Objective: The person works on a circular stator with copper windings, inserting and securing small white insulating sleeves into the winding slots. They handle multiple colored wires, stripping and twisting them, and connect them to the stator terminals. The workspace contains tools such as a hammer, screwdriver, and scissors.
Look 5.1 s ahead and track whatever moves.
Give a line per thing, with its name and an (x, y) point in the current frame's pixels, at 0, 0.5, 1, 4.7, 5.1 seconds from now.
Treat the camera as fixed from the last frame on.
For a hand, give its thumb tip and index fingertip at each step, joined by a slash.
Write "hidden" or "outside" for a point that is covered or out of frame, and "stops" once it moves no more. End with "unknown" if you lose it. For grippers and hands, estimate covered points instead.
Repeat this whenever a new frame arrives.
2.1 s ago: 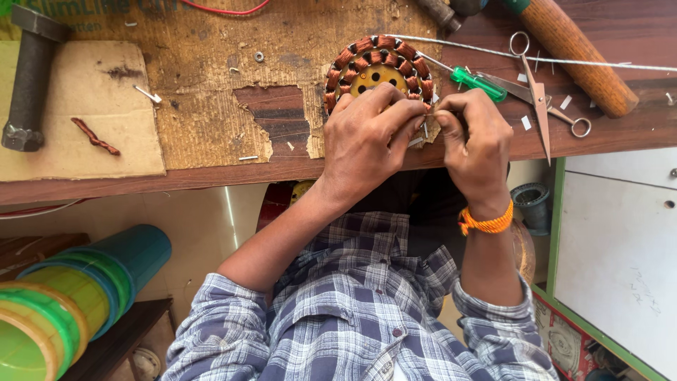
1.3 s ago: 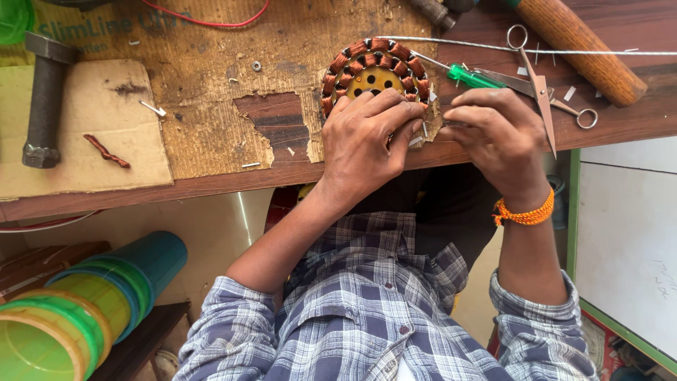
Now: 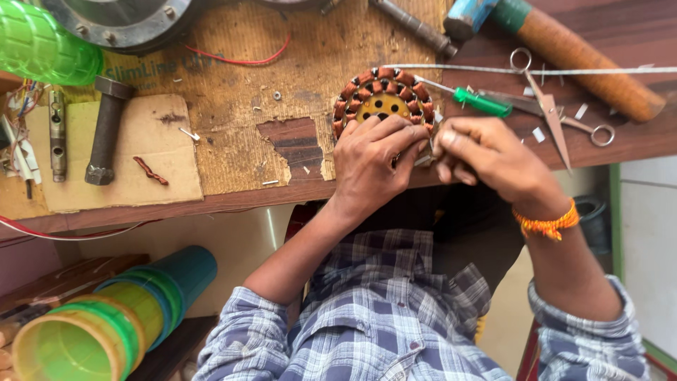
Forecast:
left hand: (422, 143)/(425, 132) (421, 143)/(425, 130) (425, 143)/(426, 132) outside outside
right hand: (445, 135)/(439, 154) (463, 136)/(445, 123) (434, 133)/(443, 131) (485, 89)/(487, 76) (464, 82)/(465, 78)

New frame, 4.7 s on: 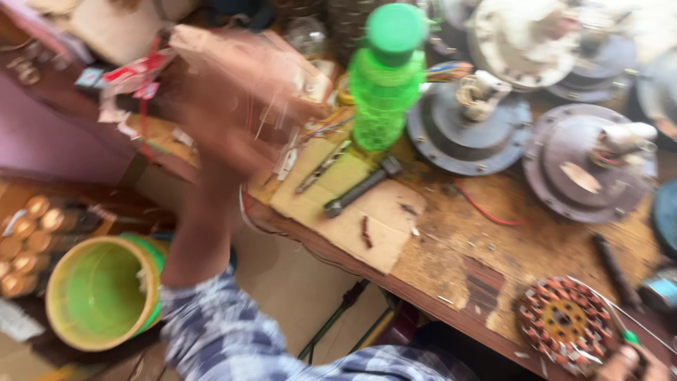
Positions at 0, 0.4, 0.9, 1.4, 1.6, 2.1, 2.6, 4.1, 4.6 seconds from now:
large bundle of colored wires: (444, 72) (551, 140) (671, 217) outside outside outside hidden hidden hidden
left hand: (301, 64)/(308, 48) (476, 64)/outside outside outside outside outside outside outside/(498, 379) outside
right hand: (636, 354)/(641, 346) (638, 349)/(638, 345) outside/(640, 375) outside outside outside outside outside outside

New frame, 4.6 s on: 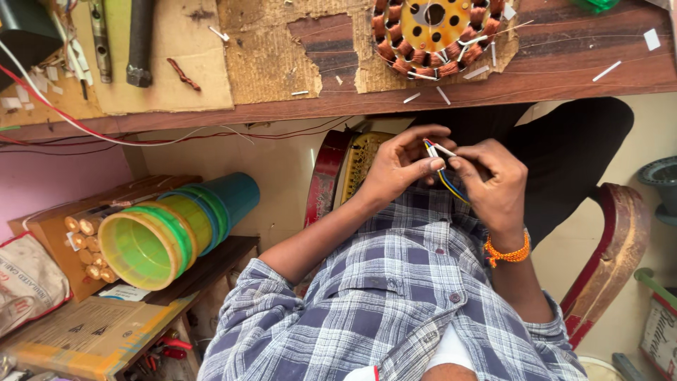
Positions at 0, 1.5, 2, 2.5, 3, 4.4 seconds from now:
small bunch of red, blue and yellow wires: (444, 171) (424, 156) (449, 167) (471, 171) (458, 105) (490, 32)
left hand: (442, 160)/(448, 129) (403, 130)/(397, 113) (450, 181)/(461, 145) (445, 162)/(461, 154) (441, 106)/(446, 92) (472, 40)/(488, 17)
right hand: (451, 158)/(456, 152) (519, 162)/(522, 163) (463, 165)/(474, 163) (490, 178)/(493, 177) (520, 54)/(525, 38) (512, 24)/(529, 18)

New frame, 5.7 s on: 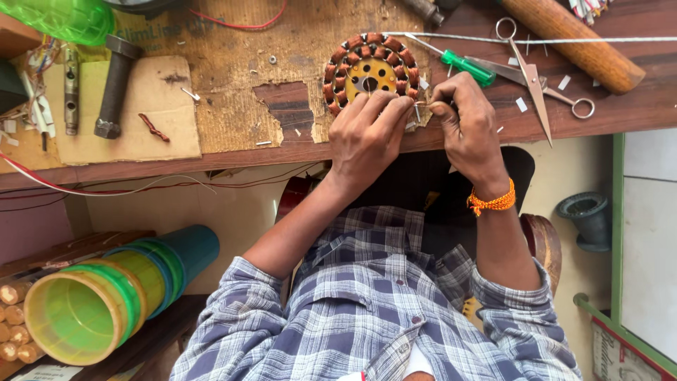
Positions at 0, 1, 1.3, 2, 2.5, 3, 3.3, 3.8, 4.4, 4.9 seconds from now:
small bunch of red, blue and yellow wires: (417, 105) (426, 97) (425, 101) (415, 104) (412, 105) (407, 113) (408, 109) (406, 114) (402, 124) (408, 107)
left hand: (411, 109)/(408, 99) (414, 104)/(414, 93) (415, 105)/(415, 96) (412, 104)/(412, 96) (406, 113)/(407, 101) (405, 114)/(408, 102) (405, 117)/(408, 103) (403, 121)/(405, 107) (401, 118)/(403, 104) (403, 108)/(403, 98)
right hand: (426, 100)/(439, 98) (432, 86)/(443, 83) (429, 93)/(442, 88) (415, 99)/(429, 95) (416, 95)/(423, 88) (411, 113)/(416, 103) (417, 98)/(425, 92) (415, 111)/(421, 103) (411, 120)/(417, 110) (416, 115)/(428, 103)

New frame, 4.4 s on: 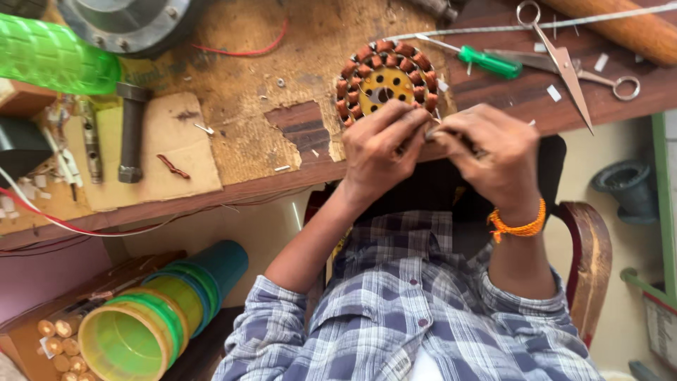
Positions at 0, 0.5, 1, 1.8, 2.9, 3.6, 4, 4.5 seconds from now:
small bunch of red, blue and yellow wires: (427, 131) (432, 112) (429, 111) (402, 170) (410, 128) (429, 110) (404, 170) (434, 103)
left hand: (426, 124)/(426, 110) (427, 114)/(425, 104) (427, 112)/(423, 101) (425, 109)/(422, 101) (427, 108)/(426, 98) stops
right hand: (437, 125)/(443, 115) (441, 119)/(452, 103) (460, 81)/(449, 92) (445, 99)/(438, 91) (446, 99)/(439, 98) (443, 98)/(440, 97) (448, 94)/(442, 92) (453, 92)/(452, 80)

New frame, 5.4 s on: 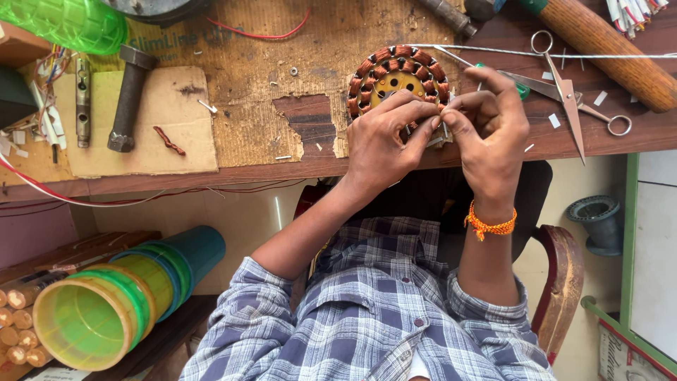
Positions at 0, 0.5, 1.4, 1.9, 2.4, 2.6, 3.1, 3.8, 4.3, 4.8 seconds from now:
small bunch of red, blue and yellow wires: (438, 112) (403, 176) (440, 111) (443, 121) (444, 119) (444, 120) (448, 116) stops
right hand: (443, 109)/(471, 72) (453, 113)/(466, 93) (449, 129)/(447, 113) (457, 120)/(453, 132) (449, 121)/(453, 115) (459, 121)/(456, 134) (463, 120)/(455, 113) (454, 127)/(456, 141) (458, 123)/(453, 117) (451, 131)/(465, 115)

